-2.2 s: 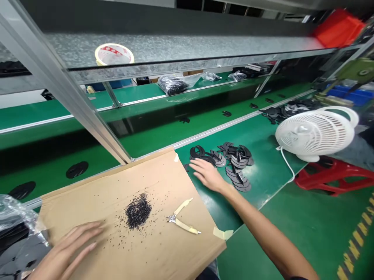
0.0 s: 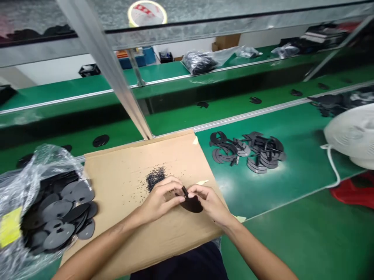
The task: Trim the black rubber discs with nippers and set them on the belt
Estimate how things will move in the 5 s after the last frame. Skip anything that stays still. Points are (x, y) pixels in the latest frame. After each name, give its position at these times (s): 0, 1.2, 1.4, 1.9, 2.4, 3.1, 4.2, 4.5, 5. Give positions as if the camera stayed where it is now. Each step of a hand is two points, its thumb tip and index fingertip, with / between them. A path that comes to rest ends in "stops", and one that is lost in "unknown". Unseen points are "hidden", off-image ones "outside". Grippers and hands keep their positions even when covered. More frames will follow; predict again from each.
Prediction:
black curved piece with stem: (192, 201) (172, 190) (168, 190) (161, 199) (156, 201) (154, 201) (154, 200) (155, 203) (152, 207)
black rubber disc: hidden hidden (73, 210) (149, 195) (141, 194) (142, 192) (150, 198) (153, 204) (152, 208)
left hand: (185, 197)/(185, 195) (84, 199)/(88, 194) (74, 198)/(79, 193) (150, 199)/(154, 189) (142, 191)/(137, 190) (139, 190)/(139, 187) (150, 198)/(149, 183) (152, 205)/(154, 190) (151, 209)/(153, 190)
right hand: (185, 194)/(185, 202) (165, 185)/(166, 182) (160, 186)/(161, 182) (153, 192)/(151, 192) (150, 194)/(148, 193) (149, 199)/(148, 193) (152, 198)/(148, 193) (159, 200)/(152, 197) (164, 203)/(148, 202)

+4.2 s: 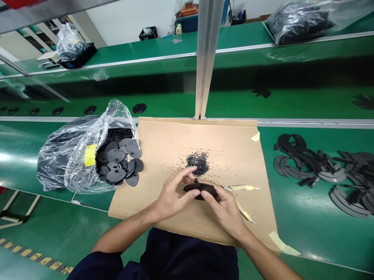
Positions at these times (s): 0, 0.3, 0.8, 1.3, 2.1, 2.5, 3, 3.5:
yellow-handled nippers: (238, 198) (238, 198) (238, 198) (238, 198) (236, 194) (213, 191) (212, 187) (211, 183)
black curved piece with stem: (202, 192) (202, 196) (200, 199) (202, 204) (187, 183) (187, 183) (185, 181) (189, 175)
black rubber disc: (198, 188) (199, 195) (198, 199) (199, 203) (185, 185) (185, 184) (184, 181) (187, 175)
left hand: (198, 188)/(200, 172) (200, 197)/(209, 185) (200, 202)/(211, 186) (202, 207)/(212, 194) (192, 188)/(195, 180) (194, 189)/(199, 181) (194, 190)/(198, 181) (188, 177)/(187, 171)
right hand: (201, 189)/(193, 180) (206, 194)/(199, 187) (212, 200)/(198, 192) (210, 202)/(201, 198) (234, 200)/(234, 181) (216, 197)/(207, 181) (217, 193)/(206, 179) (211, 186)/(204, 176)

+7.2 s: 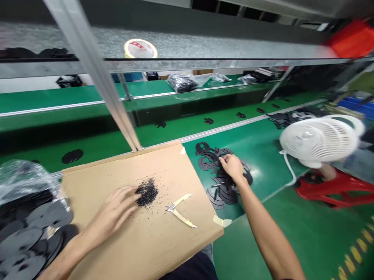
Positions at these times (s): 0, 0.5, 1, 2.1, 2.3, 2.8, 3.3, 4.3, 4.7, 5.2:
black curved piece with stem: (224, 158) hidden hidden (142, 211) (141, 212) (141, 214) (140, 216) (141, 219) stops
black rubber disc: hidden (54, 221) (52, 218) (139, 208) (138, 209) (139, 214) (139, 217) (140, 219) stops
left hand: (131, 205)/(140, 196) (68, 227)/(73, 225) (61, 216)/(63, 215) (134, 209)/(133, 196) (135, 210)/(134, 196) (137, 218)/(139, 203) (138, 218)/(140, 200) (140, 220)/(144, 204) (141, 220)/(145, 207) (141, 224)/(145, 211)

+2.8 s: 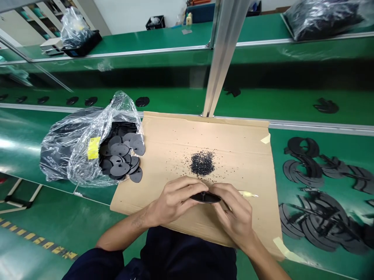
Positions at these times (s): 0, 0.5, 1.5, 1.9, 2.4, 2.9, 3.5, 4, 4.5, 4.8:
yellow-handled nippers: (244, 194) (244, 194) (244, 194) (244, 194) (244, 194) (244, 194) (244, 194) (244, 194) (224, 192) (217, 187)
black curved piece with stem: (207, 198) (208, 201) (208, 204) (206, 204) (207, 206) (209, 206) (200, 217) (200, 196) (192, 185) (189, 180)
black rubber disc: (205, 197) (207, 201) (206, 204) (205, 204) (206, 206) (207, 205) (198, 217) (198, 197) (191, 185) (188, 180)
left hand: (203, 199)/(211, 187) (206, 203)/(216, 188) (208, 206)/(216, 193) (209, 206)/(216, 196) (208, 210)/(215, 200) (211, 212)/(216, 194) (209, 210)/(209, 208) (206, 200)/(208, 190) (197, 186)/(200, 180) (195, 184)/(199, 178)
right hand: (212, 195)/(206, 190) (213, 200)/(205, 195) (210, 203)/(204, 201) (210, 205)/(205, 203) (209, 206)/(207, 209) (208, 205)/(205, 202) (213, 205)/(210, 207) (218, 202)/(218, 186) (226, 196)/(222, 179) (215, 190)/(209, 174)

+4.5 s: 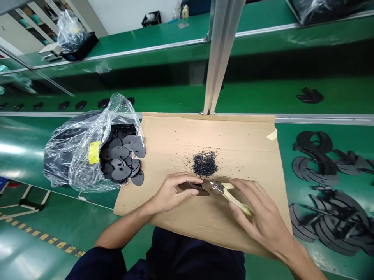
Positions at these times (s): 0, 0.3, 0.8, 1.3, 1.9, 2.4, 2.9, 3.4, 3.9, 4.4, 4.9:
yellow-handled nippers: (229, 194) (216, 184) (215, 178) (235, 181) (224, 213) (225, 196) (225, 195) (235, 187) hidden hidden hidden
black curved piece with stem: (195, 187) (190, 182) (191, 182) (196, 172) (203, 187) (201, 192) (202, 194) (208, 183) (150, 94) (135, 100) (135, 100)
black rubber disc: (193, 187) (189, 182) (190, 182) (195, 172) (202, 187) (200, 192) (200, 194) (207, 183) (150, 94) (135, 100) (135, 100)
black curved piece with stem: (227, 89) (227, 89) (227, 89) (227, 89) (227, 89) (227, 89) (227, 89) (227, 89) (227, 89) (183, 59) (175, 133)
left hand: (200, 189)/(203, 182) (198, 187)/(201, 181) (197, 186)/(200, 180) (195, 177)/(201, 169) (195, 183)/(207, 178) (195, 188)/(206, 182) (196, 190)/(207, 184) (195, 182)/(212, 176) (158, 103)/(157, 98) (201, 94)/(199, 89) (183, 137)/(186, 140)
right hand: (231, 198)/(227, 180) (219, 192)/(211, 176) (219, 190)/(213, 176) (229, 187)/(225, 174) (218, 210)/(212, 193) (224, 196)/(220, 180) (225, 196)/(220, 184) (232, 186)/(228, 174) unknown

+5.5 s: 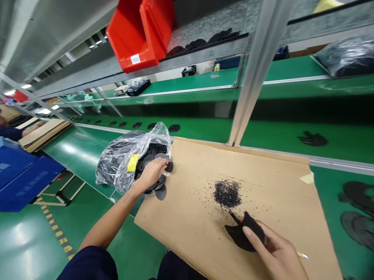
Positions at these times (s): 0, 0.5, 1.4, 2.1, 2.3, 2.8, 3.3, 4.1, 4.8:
yellow-handled nippers: (299, 254) (299, 254) (299, 254) (299, 254) (299, 254) (299, 254) (256, 240) (249, 233) (247, 231)
black curved piece with stem: (245, 231) (244, 222) (240, 224) (239, 231) (238, 235) (231, 227) (220, 220) (220, 219) (223, 209)
black rubber disc: (165, 163) (226, 210) (232, 220) (236, 235) (235, 238) (228, 231) (217, 223) (217, 223) (219, 212)
left hand: (166, 165)/(169, 166) (230, 215)/(235, 202) (229, 213)/(238, 202) (239, 237)/(249, 222) (237, 239)/(247, 226) (225, 228)/(232, 221) (224, 229)/(228, 221) (224, 232)/(230, 221) (220, 215)/(228, 206)
right hand: (242, 225)/(237, 223) (235, 215)/(231, 212) (232, 219)/(233, 225) (241, 236)/(238, 238) (240, 237)/(238, 241) (240, 251)/(240, 224) (258, 253)/(251, 222) (250, 246)/(238, 224) (245, 247)/(235, 221)

